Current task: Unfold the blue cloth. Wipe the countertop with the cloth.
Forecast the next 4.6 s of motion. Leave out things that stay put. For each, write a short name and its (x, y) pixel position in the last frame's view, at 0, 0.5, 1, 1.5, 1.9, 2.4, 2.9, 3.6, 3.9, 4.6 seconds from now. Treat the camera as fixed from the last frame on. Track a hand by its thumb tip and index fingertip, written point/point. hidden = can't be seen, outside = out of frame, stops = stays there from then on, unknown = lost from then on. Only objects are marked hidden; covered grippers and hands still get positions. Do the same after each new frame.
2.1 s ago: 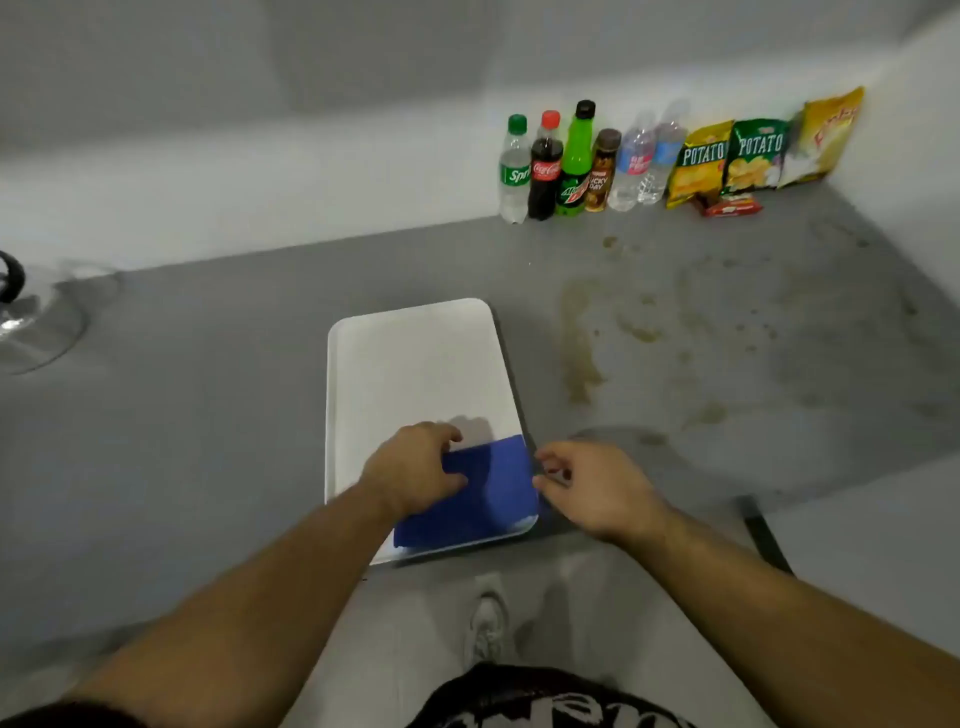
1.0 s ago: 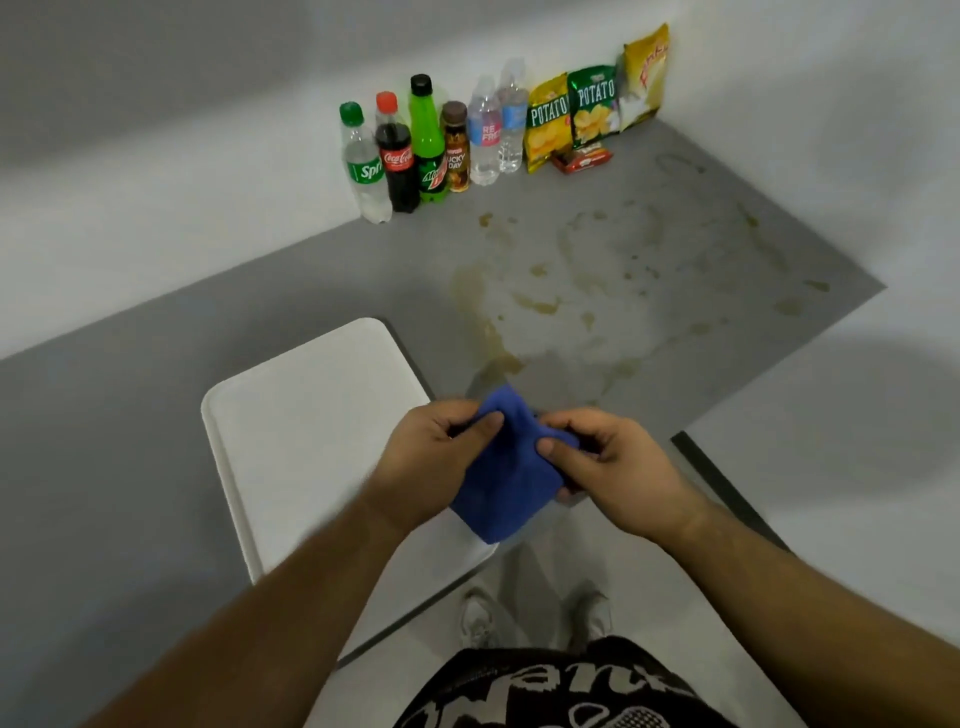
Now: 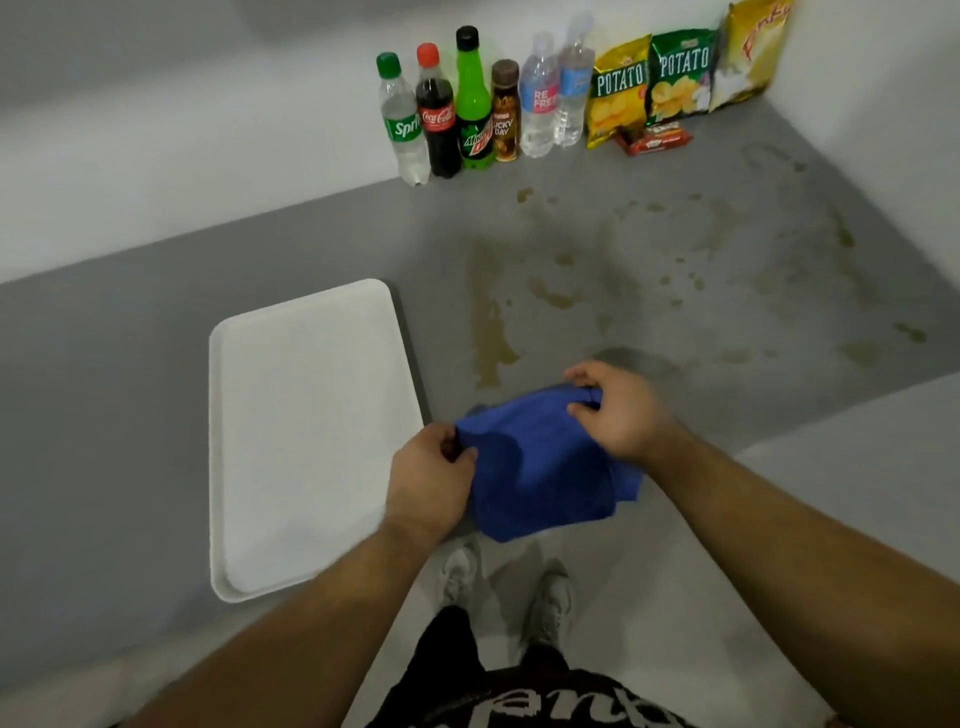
blue cloth: (543, 462) (537, 455) (512, 458) (505, 452) (502, 395) (508, 418) (502, 348) (491, 350) (506, 327) (474, 299)
left hand: (468, 443)/(465, 442) (418, 425)/(424, 416) (406, 398)/(396, 363) (403, 398)/(396, 362) (404, 397)/(395, 360) (398, 350)/(388, 320) (407, 339)/(404, 313) (407, 342)/(406, 315) (406, 341)/(396, 304) (394, 275)/(387, 261)
right hand: (573, 408)/(567, 379) (497, 452)/(515, 406) (456, 447)/(489, 392) (453, 464)/(450, 419) (447, 392)/(453, 351) (447, 423)/(462, 375) (446, 347)/(467, 303) (436, 352)/(448, 310) (453, 326)/(469, 285) (422, 299)/(437, 261)

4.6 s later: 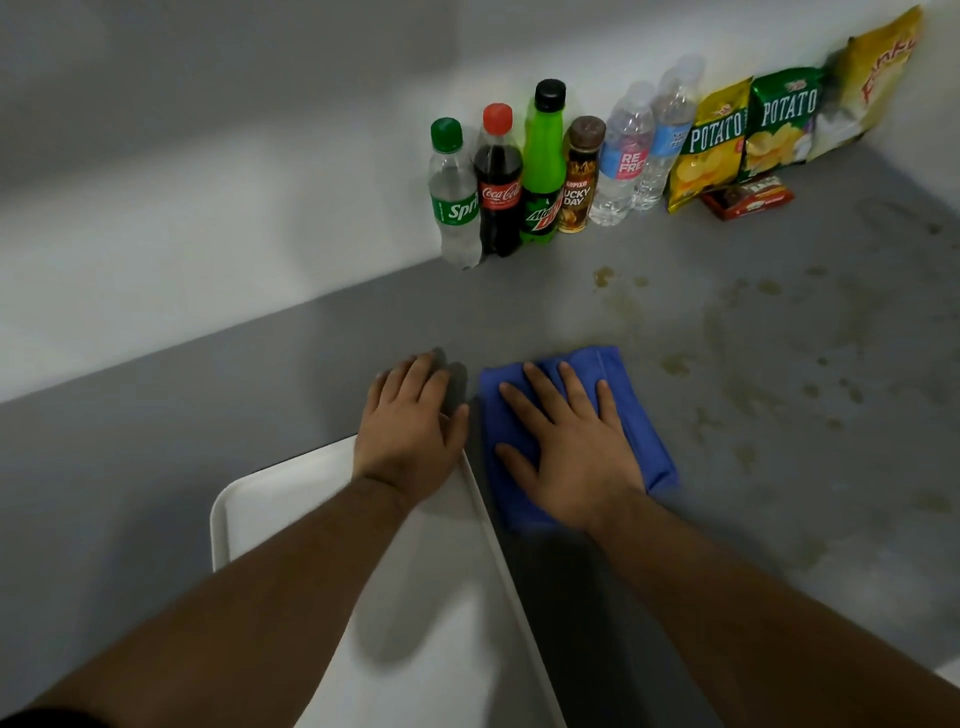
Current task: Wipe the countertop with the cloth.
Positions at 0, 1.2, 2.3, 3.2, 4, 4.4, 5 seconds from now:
blue cloth: (573, 437) (557, 436) (546, 351) (593, 374) (648, 359) (639, 361) (632, 315)
left hand: (459, 407)/(441, 378) (445, 406)/(431, 375) (441, 341)/(445, 308) (469, 340)/(451, 305) (531, 324)/(514, 291) (524, 323)/(514, 293) (522, 324)/(510, 293)
right hand: (504, 442)/(512, 380) (488, 436)/(493, 393) (486, 345)/(495, 301) (529, 373)/(539, 321) (582, 346)/(606, 297) (576, 359)/(590, 307) (574, 307)/(590, 264)

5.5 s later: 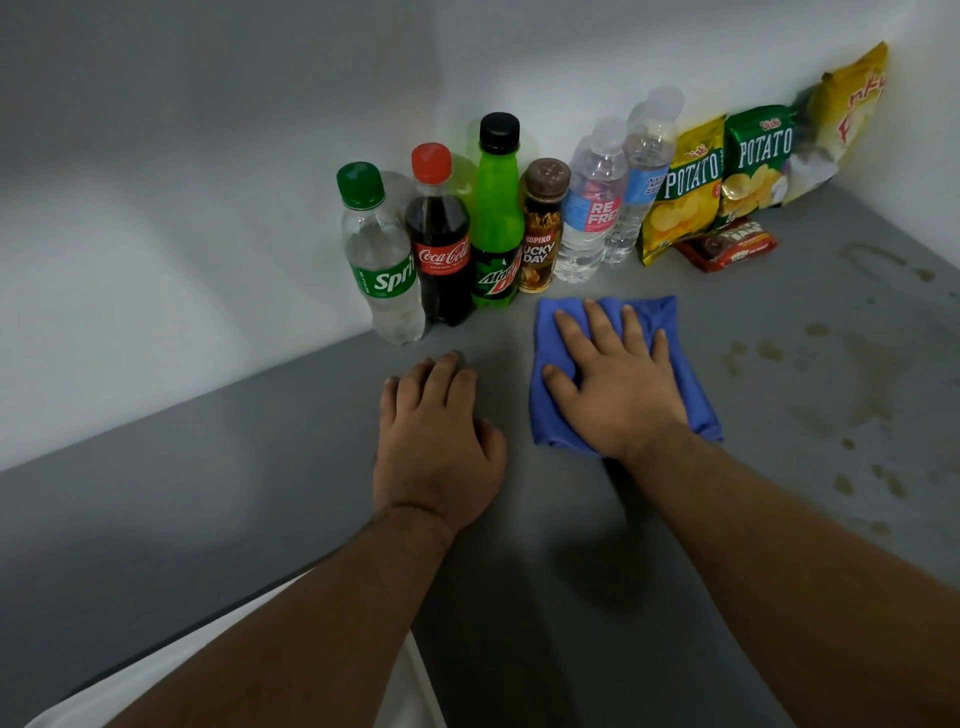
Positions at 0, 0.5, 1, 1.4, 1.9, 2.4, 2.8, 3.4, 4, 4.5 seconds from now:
blue cloth: (619, 375) (639, 370) (595, 438) (657, 610) (734, 630) outside outside outside outside outside
left hand: (483, 418)/(465, 373) (481, 416)/(464, 372) (482, 422)/(468, 373) (496, 440)/(485, 392) (571, 580)/(576, 519) (581, 582)/(579, 522) (597, 596)/(595, 523) (739, 617)/(722, 543) stops
right hand: (550, 361)/(566, 309) (573, 357)/(587, 306) (529, 440)/(530, 377) (584, 612)/(581, 519) (654, 614)/(665, 525) (753, 699)/(759, 592) outside/(766, 675) outside/(826, 648) (873, 669)/(886, 572) (945, 669)/(951, 566)

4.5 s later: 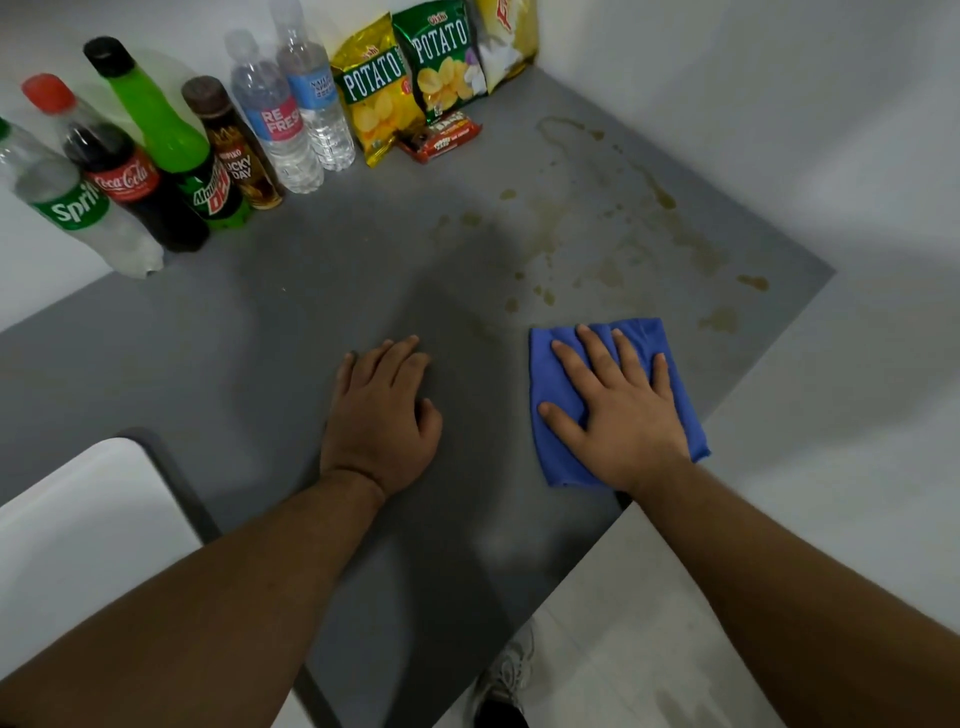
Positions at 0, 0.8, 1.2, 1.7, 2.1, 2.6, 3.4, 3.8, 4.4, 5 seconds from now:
blue cloth: (612, 402) (626, 396) (643, 408) (671, 375) (713, 333) (740, 308) (731, 313) (764, 284) (727, 333) (624, 428)
left hand: (422, 405)/(418, 365) (423, 403)/(418, 364) (518, 413)/(516, 368) (606, 375)/(615, 337) (604, 380)/(608, 334) (609, 377)/(608, 334) (610, 379)/(610, 335) (610, 379)/(610, 334) (609, 372)/(607, 332) (575, 368)/(575, 341)
right hand: (546, 401)/(563, 338) (569, 394)/(578, 339) (595, 391)/(618, 340) (641, 369)/(651, 323) (674, 314)/(692, 274) (693, 283)/(723, 246) (685, 304)/(702, 257) (721, 272)/(734, 230) (687, 310)/(707, 271) (564, 421)/(573, 364)

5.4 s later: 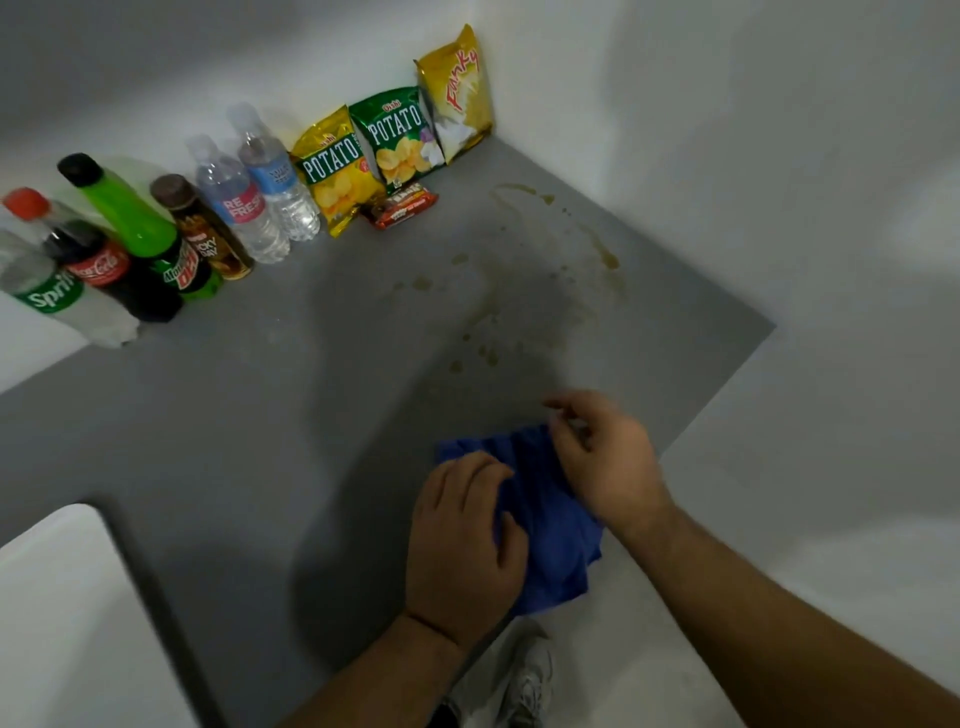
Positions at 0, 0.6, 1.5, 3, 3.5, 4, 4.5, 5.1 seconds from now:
blue cloth: (521, 519) (443, 529) (363, 385) (399, 352) (447, 333) (403, 288) (448, 346) (493, 332)
left hand: (505, 511)/(499, 473) (492, 533)/(458, 465) (411, 369)/(378, 328) (444, 351)/(422, 300) (501, 333)/(471, 283) (460, 288)/(429, 244) (499, 355)/(474, 296) (547, 343)/(524, 284)
right hand: (557, 420)/(546, 403) (576, 376)/(593, 358) (577, 370)/(595, 365) (656, 313)/(673, 294) stops

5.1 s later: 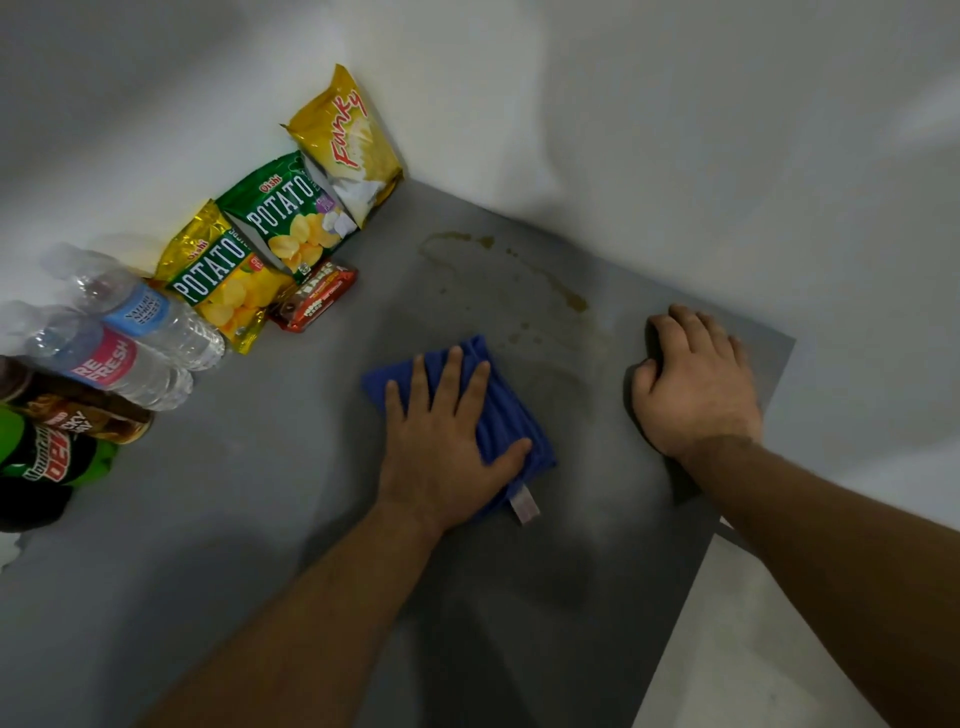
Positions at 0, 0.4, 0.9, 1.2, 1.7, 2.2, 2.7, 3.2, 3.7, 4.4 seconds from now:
blue cloth: (458, 429) (392, 393) (467, 466) (429, 399) (515, 476) (530, 388) (508, 386) (590, 394) (590, 398) (653, 347)
left hand: (524, 438)/(479, 363) (466, 391)/(420, 328) (534, 491)/(496, 403) (501, 406)/(459, 336) (590, 504)/(552, 410) (611, 399)/(561, 326) (581, 391)/(535, 324) (664, 412)/(631, 337) (491, 390)/(481, 359) (487, 395)/(472, 364)
right hand: (648, 362)/(662, 322) (649, 363)/(662, 323) (650, 363)/(662, 322) (650, 350)/(659, 325) (668, 328)/(674, 309) (668, 327)/(671, 308) (668, 326)/(671, 308) (674, 327)/(673, 308) (643, 324)/(633, 303) (593, 346)/(608, 298)

